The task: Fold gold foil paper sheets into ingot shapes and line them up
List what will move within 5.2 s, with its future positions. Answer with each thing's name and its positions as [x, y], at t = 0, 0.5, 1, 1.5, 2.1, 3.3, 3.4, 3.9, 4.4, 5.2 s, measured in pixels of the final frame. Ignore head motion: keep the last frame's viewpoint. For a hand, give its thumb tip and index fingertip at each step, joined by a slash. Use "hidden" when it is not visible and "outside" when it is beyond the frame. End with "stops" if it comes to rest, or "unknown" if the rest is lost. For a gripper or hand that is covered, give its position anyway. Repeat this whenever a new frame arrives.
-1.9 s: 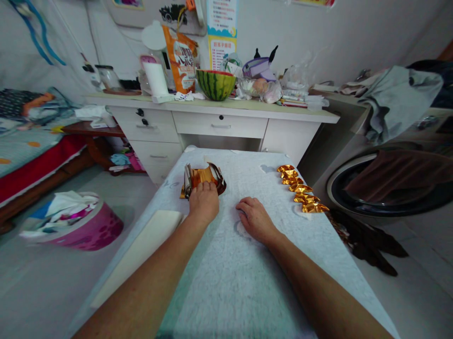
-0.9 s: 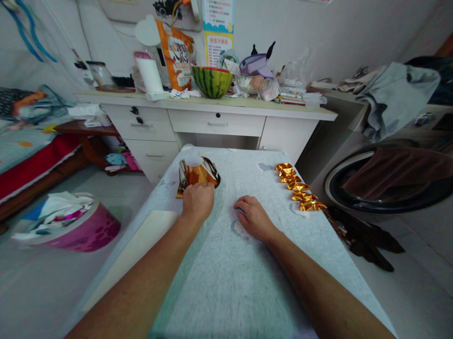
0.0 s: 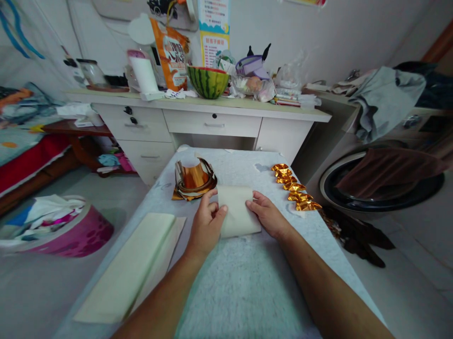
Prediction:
gold foil paper sheet with white back: [237, 211] [239, 226] [243, 233] [241, 232] [243, 236] [242, 228] stops
left hand: [226, 206]/[220, 193] [223, 220]/[222, 204] [227, 230]/[240, 229] [234, 233]/[241, 229] [231, 235]/[232, 243] [230, 237]/[236, 232] [230, 238]/[236, 231] stops
right hand: [247, 202]/[243, 198] [249, 218]/[244, 213] [268, 236]/[248, 228] [261, 247]/[247, 243] [255, 230]/[253, 240] [255, 223]/[253, 224] stops

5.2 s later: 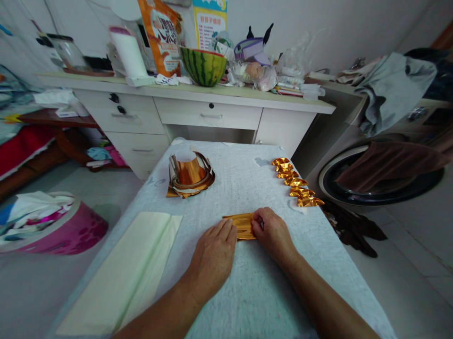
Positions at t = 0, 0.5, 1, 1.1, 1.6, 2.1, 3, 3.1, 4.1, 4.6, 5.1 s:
left hand: [230, 239]/[235, 227] [231, 239]/[236, 228] [233, 238]/[234, 225] [233, 238]/[234, 225] [233, 237]/[234, 226] [228, 234]/[236, 228] [220, 240]/[233, 229] [220, 241]/[233, 229] [223, 242]/[232, 239] [236, 246]/[237, 241] [236, 234]/[235, 239]
right hand: [256, 222]/[254, 222] [257, 222]/[254, 221] [256, 221]/[254, 219] [257, 221]/[254, 220] [256, 221]/[253, 220] [255, 220]/[249, 222] [234, 238]/[250, 222] [237, 236]/[251, 222] [259, 244]/[252, 240] [256, 238]/[250, 238] [255, 233]/[253, 234]

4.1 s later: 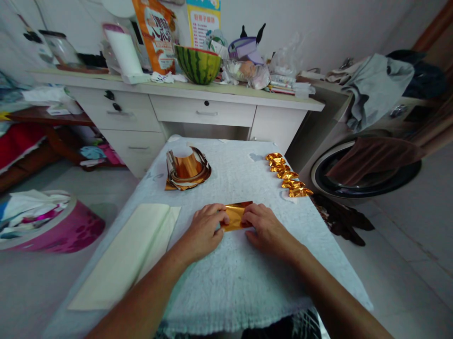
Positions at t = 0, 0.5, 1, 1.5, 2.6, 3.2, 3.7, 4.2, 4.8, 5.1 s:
left hand: [219, 229]/[228, 227] [232, 233]/[233, 228] [231, 222]/[231, 227] [227, 220]/[226, 225] [225, 219]/[223, 224] [223, 220]/[221, 223] [222, 220]/[223, 220] stops
right hand: [252, 230]/[246, 227] [250, 225]/[245, 225] [249, 221]/[247, 222] [249, 216]/[251, 220] [248, 216]/[252, 218] [248, 216]/[251, 218] [249, 215]/[252, 216] [248, 214]/[248, 214] [242, 216]/[242, 217] [230, 217]/[240, 213]

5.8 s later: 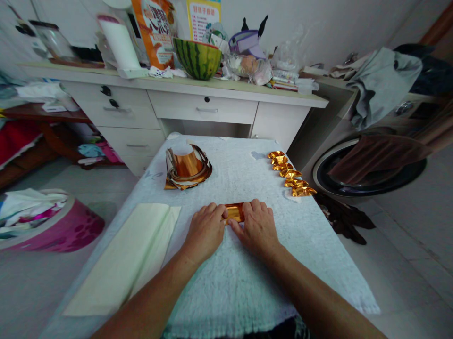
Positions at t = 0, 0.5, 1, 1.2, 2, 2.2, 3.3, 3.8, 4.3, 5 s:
left hand: [222, 221]/[226, 220] [222, 221]/[227, 220] [222, 222]/[227, 220] [221, 222]/[226, 222] [226, 223]/[224, 220] [225, 222]/[223, 216] [226, 222]/[225, 218] [224, 222]/[224, 221] [224, 218]/[223, 219] [226, 213]/[224, 214]
right hand: [231, 219]/[244, 213] [242, 217]/[251, 211] [260, 213]/[267, 211] [262, 211]/[263, 211] [255, 217]/[254, 204] [255, 216]/[254, 205] [254, 218]/[253, 202] [254, 218]/[252, 205] [255, 218]/[251, 205] [256, 214]/[252, 206]

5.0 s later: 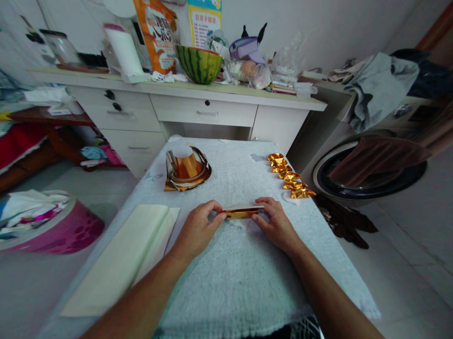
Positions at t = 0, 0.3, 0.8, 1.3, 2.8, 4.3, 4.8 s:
gold foil paper sheet with white back: [240, 211] [241, 211] [238, 219] [237, 219] [236, 219] [238, 212] [237, 217]
left hand: [224, 214]/[223, 216] [224, 212]/[223, 213] [223, 210]/[221, 212] [224, 214]/[221, 212] [219, 214]/[218, 212] [223, 212]/[219, 196] [221, 213]/[223, 209]
right hand: [254, 215]/[251, 208] [256, 214]/[252, 211] [255, 212]/[258, 218] [255, 215]/[256, 218] [255, 215]/[255, 218] [257, 211]/[259, 217] [256, 214]/[256, 213]

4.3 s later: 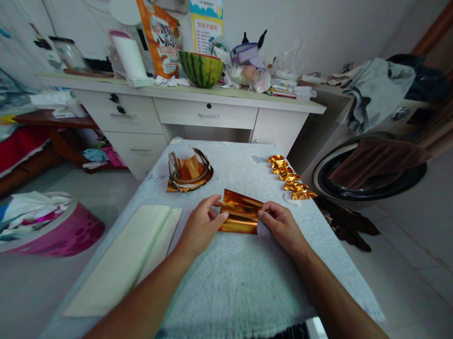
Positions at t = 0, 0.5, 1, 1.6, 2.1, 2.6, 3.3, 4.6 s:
gold foil paper sheet with white back: [240, 213] [239, 218] [241, 217] [241, 222] [242, 224] [245, 223] [239, 222] [237, 218]
left hand: [225, 213]/[221, 197] [223, 214]/[225, 210] [221, 223]/[228, 221] [221, 231]/[224, 231] [222, 229]/[224, 230] [228, 228]/[229, 228] [225, 226]/[226, 226] [219, 225]/[219, 208]
right hand: [259, 212]/[261, 218] [258, 215]/[258, 214] [259, 219]/[256, 216] [260, 226]/[253, 223] [260, 230]/[254, 226] [259, 228]/[253, 225] [256, 220]/[256, 223] [257, 223]/[255, 223]

